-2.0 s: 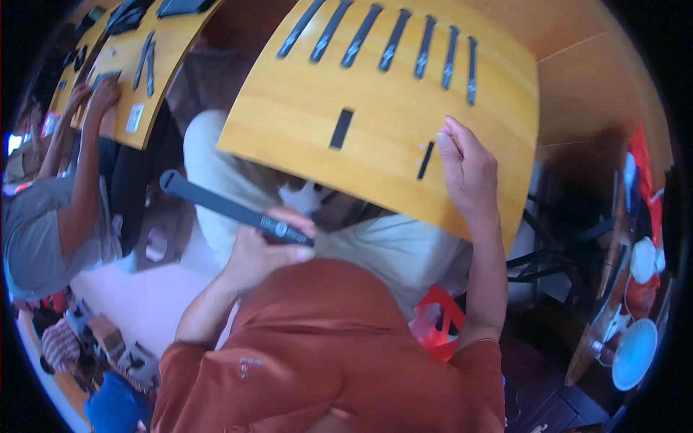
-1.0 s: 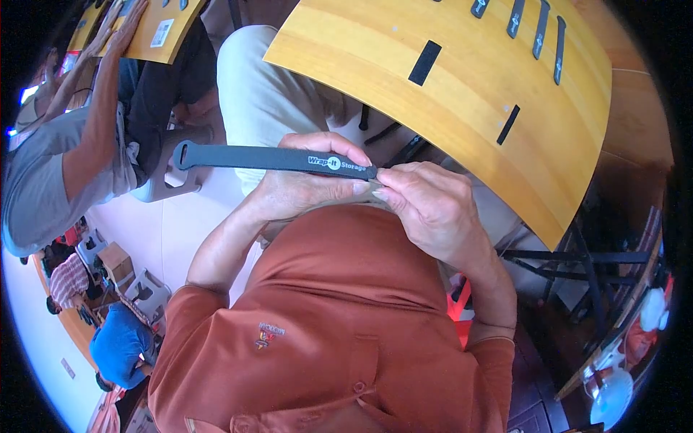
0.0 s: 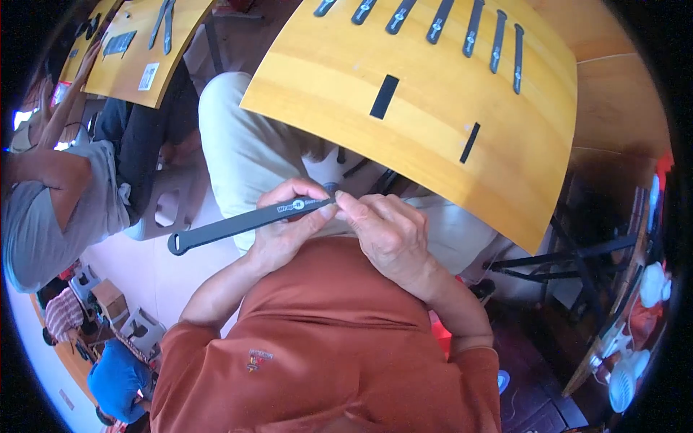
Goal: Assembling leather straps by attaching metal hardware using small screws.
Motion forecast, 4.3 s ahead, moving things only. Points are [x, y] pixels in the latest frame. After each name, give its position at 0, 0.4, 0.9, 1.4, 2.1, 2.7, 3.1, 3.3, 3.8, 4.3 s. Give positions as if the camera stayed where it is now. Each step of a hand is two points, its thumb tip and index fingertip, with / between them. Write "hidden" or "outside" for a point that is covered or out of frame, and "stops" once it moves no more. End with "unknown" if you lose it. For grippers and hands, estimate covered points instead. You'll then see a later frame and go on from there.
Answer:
black strap with logo: [251, 221] [266, 238] [268, 244] [275, 246] [262, 185] [277, 182] [304, 161] [281, 158] [289, 162] [628, 111]
left hand: [330, 208]/[324, 200] [336, 216]/[330, 210] [337, 219]/[331, 215] [338, 220]/[334, 217] [327, 214]/[325, 213] [330, 237]/[328, 227] [323, 239]/[333, 232] [315, 232]/[324, 231] [328, 244]/[331, 249] [312, 274]/[312, 273]
right hand: [355, 215]/[347, 199] [363, 217]/[354, 203] [364, 221]/[357, 207] [358, 220]/[350, 210] [343, 223]/[333, 211] [350, 236]/[339, 229] [347, 236]/[342, 233] [338, 236]/[335, 221] [348, 239]/[344, 238] [655, 133]/[650, 130]

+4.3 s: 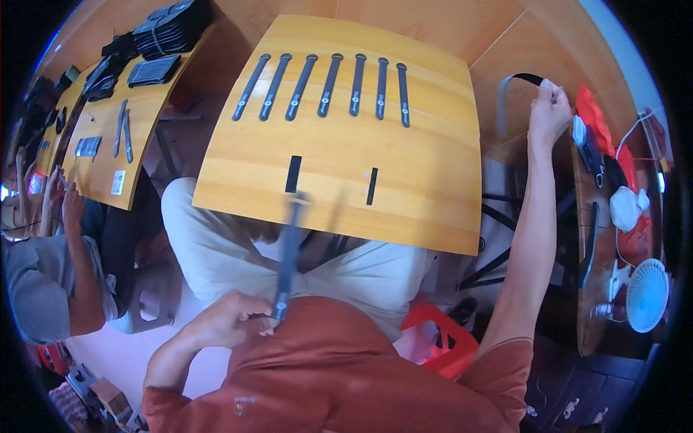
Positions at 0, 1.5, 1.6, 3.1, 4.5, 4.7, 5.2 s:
black strap with logo: [511, 80] [416, 97] stops
black strap with logo: hidden [210, 204] [211, 204] [194, 267] [210, 310] [211, 310] [211, 292]
black strap with logo: hidden hidden hidden [194, 269] [210, 314] [211, 314] [211, 293]
left hand: [271, 326]/[271, 325] [274, 277]/[257, 269] [275, 275]/[258, 263] [270, 275]/[266, 265] [274, 278]/[267, 274] [278, 279]/[270, 276] [280, 286]/[270, 281]
right hand: [545, 78]/[540, 80] [385, 177]/[390, 164] [376, 187]/[379, 174] [287, 272]/[283, 262] [288, 276]/[288, 268] [288, 278]/[290, 269] [287, 285]/[286, 269]

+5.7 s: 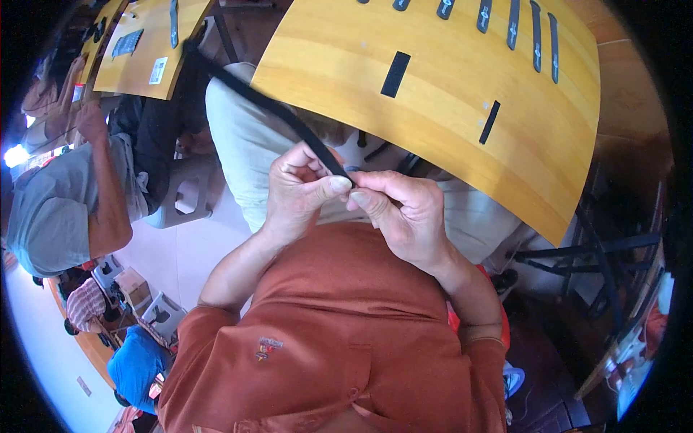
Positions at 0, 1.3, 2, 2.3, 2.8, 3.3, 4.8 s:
black strap with logo: [276, 108] [360, 72] [365, 77] [400, 71] [432, 90] [458, 96] [310, 130]
black strap with logo: [276, 108] [365, 73] [370, 78] [404, 72] [434, 90] [460, 96] [309, 127]
left hand: [350, 186]/[337, 175] [337, 188]/[339, 162] [340, 190]/[351, 159] [337, 184]/[351, 156] [337, 186]/[363, 165] [361, 185]/[382, 163] [347, 239]/[349, 229]
right hand: [357, 196]/[352, 179] [353, 194]/[355, 178] [362, 191]/[354, 167] [364, 191]/[356, 166] [379, 192]/[374, 182] [388, 187]/[387, 175] [375, 222]/[381, 218]

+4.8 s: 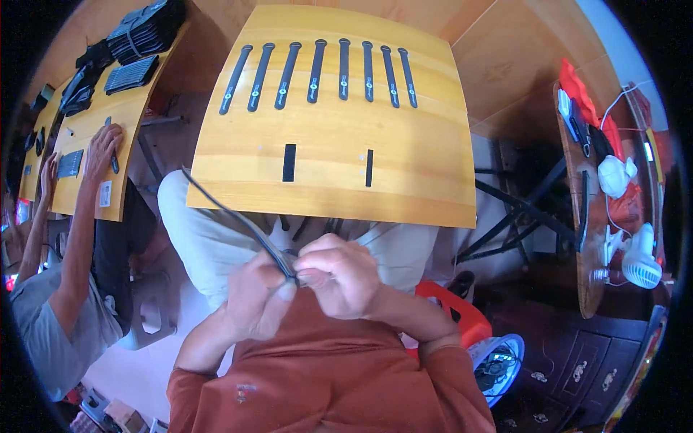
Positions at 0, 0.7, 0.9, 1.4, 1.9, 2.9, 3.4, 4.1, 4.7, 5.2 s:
black strap with logo: [243, 220] [527, 125] [447, 109] [431, 86] stops
black strap with logo: [240, 221] [227, 301] [254, 276] [257, 289] [278, 283] [371, 247] [336, 214] [331, 196] [329, 168] [329, 156]
thin metal tool: hidden hidden hidden hidden [453, 116] [457, 132] stops
left hand: [291, 288]/[289, 280] [207, 340]/[209, 330] [222, 344]/[216, 330] [240, 336]/[230, 326] [264, 328]/[252, 326] [328, 273]/[328, 254] [291, 221]/[296, 220] [281, 200]/[282, 187] [276, 166]/[276, 162] [274, 151]/[274, 149]
right hand: [302, 267]/[303, 261] [525, 135]/[524, 136] [464, 133]/[465, 133] [436, 119]/[437, 118] [453, 120]/[453, 113] [367, 248]/[344, 231] [375, 211]/[371, 203] [380, 202]/[379, 190] [388, 174]/[386, 170] [388, 162]/[388, 159]

